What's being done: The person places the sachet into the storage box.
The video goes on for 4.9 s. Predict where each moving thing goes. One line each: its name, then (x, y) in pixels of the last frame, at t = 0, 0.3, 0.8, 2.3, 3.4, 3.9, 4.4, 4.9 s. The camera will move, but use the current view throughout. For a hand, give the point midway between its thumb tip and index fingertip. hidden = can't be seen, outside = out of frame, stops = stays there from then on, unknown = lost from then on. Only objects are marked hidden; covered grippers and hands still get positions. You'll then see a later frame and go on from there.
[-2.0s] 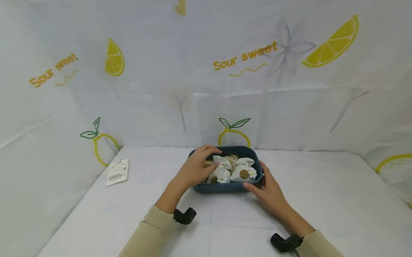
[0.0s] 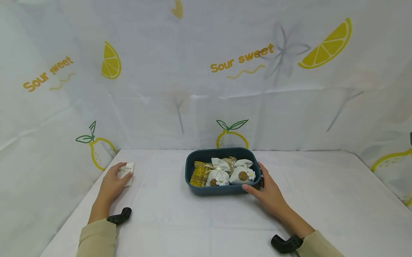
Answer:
white paper sachet with printed text: (124, 174) (129, 175) (147, 176) (157, 178) (158, 169) (170, 157) (194, 151) (213, 158)
left hand: (132, 169) (138, 172) (158, 175) (172, 177) (170, 167) (183, 158) (207, 152) (226, 160)

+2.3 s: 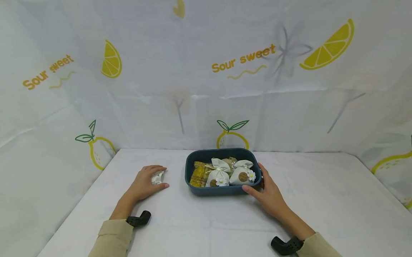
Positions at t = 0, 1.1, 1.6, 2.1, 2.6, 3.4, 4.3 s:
white paper sachet with printed text: (157, 178) (158, 169) (170, 157) (194, 151) (213, 159) (212, 161) (207, 167)
left hand: (172, 178) (170, 168) (183, 158) (207, 152) (226, 160) (222, 157) (201, 155)

